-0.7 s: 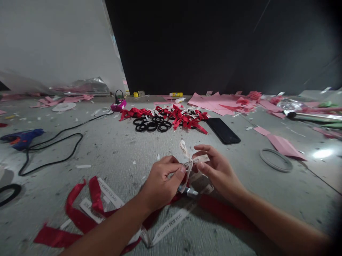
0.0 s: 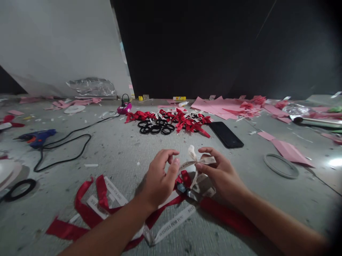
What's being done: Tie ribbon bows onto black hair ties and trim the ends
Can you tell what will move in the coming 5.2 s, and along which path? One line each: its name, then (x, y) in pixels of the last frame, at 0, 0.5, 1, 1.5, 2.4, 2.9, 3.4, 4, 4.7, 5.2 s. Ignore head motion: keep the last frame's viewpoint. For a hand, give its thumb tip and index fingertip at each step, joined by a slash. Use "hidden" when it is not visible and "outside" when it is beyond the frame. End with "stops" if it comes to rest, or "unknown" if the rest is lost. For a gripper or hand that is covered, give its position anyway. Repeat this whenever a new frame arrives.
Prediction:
white printed ribbon bow: (196, 161) (199, 153) (205, 153) (203, 153) (213, 177) (213, 170) (209, 183) (209, 189) (190, 127) (234, 111)
black hair tie: hidden hidden hidden (155, 130) (195, 163) (191, 161) (188, 177) (182, 170) (151, 93) (151, 105)
left hand: (177, 159)/(180, 155) (173, 150)/(165, 171) (150, 130)/(144, 131) (156, 127)/(151, 123) (194, 165)/(201, 161) (186, 175)/(197, 170) (193, 181)/(195, 163) (193, 170)/(186, 179) (176, 92)/(165, 106) (165, 95)/(155, 111)
right hand: (197, 163)/(199, 151) (202, 156)/(203, 150) (205, 155)/(206, 151) (204, 154)/(205, 151) (196, 176)/(207, 172) (200, 166)/(200, 167) (194, 174)/(190, 178) (194, 175)/(191, 176) (184, 107)/(178, 113) (183, 107)/(179, 120)

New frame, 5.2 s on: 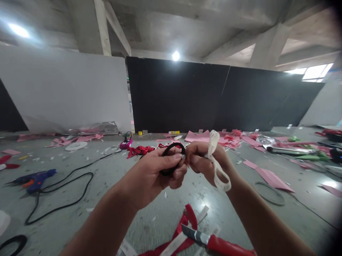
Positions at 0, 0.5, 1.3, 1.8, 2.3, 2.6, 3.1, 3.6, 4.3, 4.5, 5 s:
white printed ribbon bow: (216, 161) (199, 160) (203, 160) (200, 158) (203, 155) (189, 164) (185, 173) (198, 165) (195, 168) stops
black hair tie: (173, 157) (171, 151) (170, 150) (168, 148) (167, 147) (168, 148) (168, 149) (169, 152) stops
left hand: (184, 156)/(178, 162) (180, 150)/(178, 159) (178, 148)/(178, 156) (177, 147)/(176, 156) (176, 146)/(173, 159) (177, 146)/(171, 156) (176, 149)/(172, 156) (177, 149)/(169, 157) (180, 148)/(171, 154) (177, 147)/(171, 155) (177, 150)/(173, 158)
right hand: (190, 157)/(188, 165) (183, 150)/(179, 156) (182, 150)/(180, 157) (182, 146)/(181, 157) (182, 144)/(178, 152) (182, 157)/(179, 161) (180, 160)/(173, 152) (184, 152)/(182, 149) (182, 154)/(179, 152) (181, 155)/(179, 153) (185, 156)/(181, 154)

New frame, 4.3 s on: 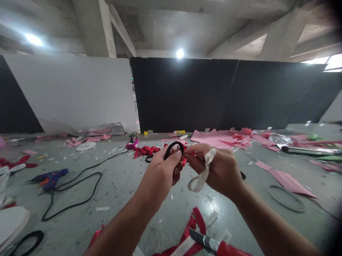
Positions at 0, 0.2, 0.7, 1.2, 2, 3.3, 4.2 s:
white printed ribbon bow: (203, 171) (202, 172) (202, 174) (203, 176) (210, 171) hidden hidden
left hand: (186, 150)/(177, 156) (183, 149)/(177, 157) (183, 152)/(179, 161) (184, 149)/(178, 160) (185, 148)/(183, 161) unknown
right hand: (188, 157)/(185, 154) (188, 157)/(185, 155) (192, 158)/(187, 156) (190, 161)/(189, 157) (184, 160)/(185, 166) unknown

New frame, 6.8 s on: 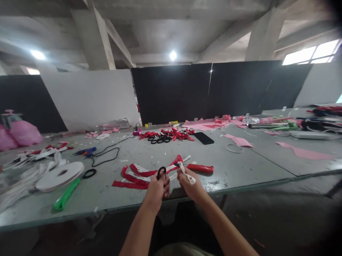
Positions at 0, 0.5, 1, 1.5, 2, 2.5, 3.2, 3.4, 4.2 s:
white printed ribbon bow: (186, 174) (178, 185) (179, 190) (178, 186) (177, 159) (166, 160) stops
black hair tie: (161, 173) (164, 176) (166, 178) (169, 180) (169, 179) (160, 174) (157, 172) (156, 175) (159, 176)
red utility knife: (197, 168) (197, 168) (197, 168) (197, 168) (197, 168) (193, 168) (172, 181) stops
left hand: (168, 169)/(167, 178) (171, 174)/(169, 177) (173, 174)/(171, 179) (175, 177)/(175, 183) (175, 178)/(174, 177) (167, 173)/(163, 177) (162, 176)/(157, 177) (161, 177)/(157, 176) (163, 180)/(160, 176)
right hand: (179, 175)/(179, 181) (171, 179)/(171, 187) (174, 181)/(175, 188) (177, 181)/(177, 185) (180, 167)/(177, 158) (192, 171)/(191, 167) (175, 185)/(170, 177) stops

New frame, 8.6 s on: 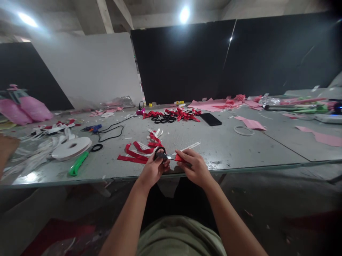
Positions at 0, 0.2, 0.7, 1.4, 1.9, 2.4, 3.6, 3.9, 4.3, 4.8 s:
black hair tie: (160, 153) (159, 153) (158, 154) (162, 158) (167, 158) (170, 167) (164, 169) (163, 169) stops
red utility knife: (177, 158) (177, 157) (177, 159) (178, 166) (192, 158) (178, 180) (184, 168) (184, 163) (181, 166) (183, 165)
left hand: (166, 154)/(162, 154) (165, 155)/(162, 156) (165, 156)/(161, 158) (166, 155)/(167, 157) (173, 160)/(171, 157) (176, 163)/(181, 162) (170, 161)/(172, 158) (168, 158)/(169, 157) (164, 159)/(166, 152) (165, 160)/(168, 153)
right hand: (179, 162)/(173, 152) (179, 162)/(174, 152) (179, 163)/(173, 152) (173, 164)/(167, 159) (177, 160)/(172, 161) (181, 165)/(171, 160) (178, 163)/(172, 158) (177, 167)/(178, 159) (179, 170)/(177, 157) (180, 168)/(177, 158)

